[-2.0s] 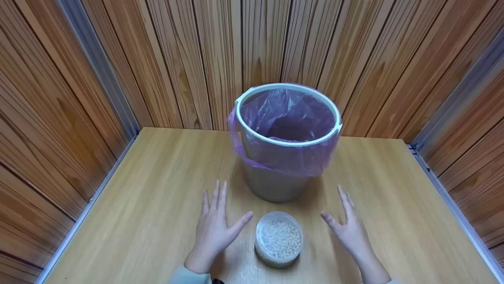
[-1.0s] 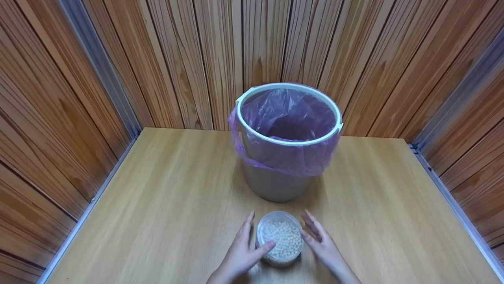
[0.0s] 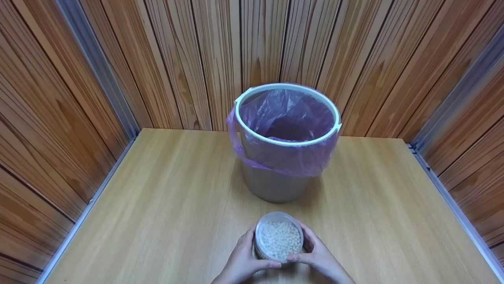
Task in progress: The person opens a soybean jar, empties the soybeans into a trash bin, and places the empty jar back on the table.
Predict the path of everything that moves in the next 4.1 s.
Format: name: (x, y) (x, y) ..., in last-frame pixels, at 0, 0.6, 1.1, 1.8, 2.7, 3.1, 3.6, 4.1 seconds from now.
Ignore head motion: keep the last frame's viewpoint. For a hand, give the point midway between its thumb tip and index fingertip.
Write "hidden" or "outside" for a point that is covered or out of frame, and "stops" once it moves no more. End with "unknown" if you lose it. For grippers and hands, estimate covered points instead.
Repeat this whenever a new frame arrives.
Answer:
left hand: (271, 241) (271, 238) (273, 230) (277, 232) (279, 237) (278, 238) (279, 242) (275, 237)

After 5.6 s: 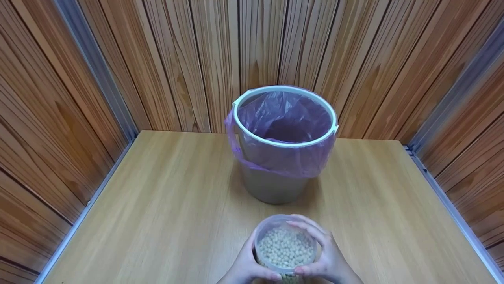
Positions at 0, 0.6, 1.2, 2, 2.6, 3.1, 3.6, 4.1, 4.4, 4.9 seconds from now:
clear plastic soybean jar: (285, 250) (278, 247) (261, 222) (239, 187) (236, 167) (236, 163) (235, 158) (232, 150) (232, 147) (233, 137)
round translucent jar lid: (287, 242) (291, 233) (316, 220) (317, 230) (319, 240) stops
left hand: (278, 244) (276, 239) (255, 220) (235, 186) (232, 165) (232, 161) (231, 155) (229, 145) (230, 140) (232, 132)
right hand: (295, 245) (300, 236) (322, 225) (324, 230) (325, 238) (326, 243) (337, 206) (351, 162) (352, 140) (339, 119)

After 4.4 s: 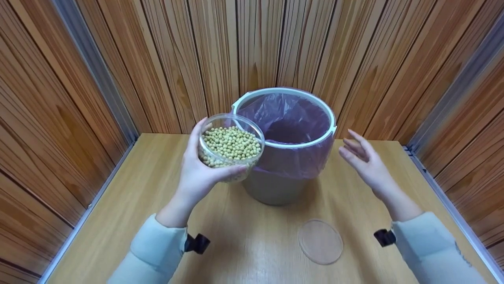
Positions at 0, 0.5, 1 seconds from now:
clear plastic soybean jar: (231, 148) (232, 139) (234, 133)
left hand: (229, 142) (230, 134) (234, 126)
right hand: (350, 141) (337, 120) (328, 120)

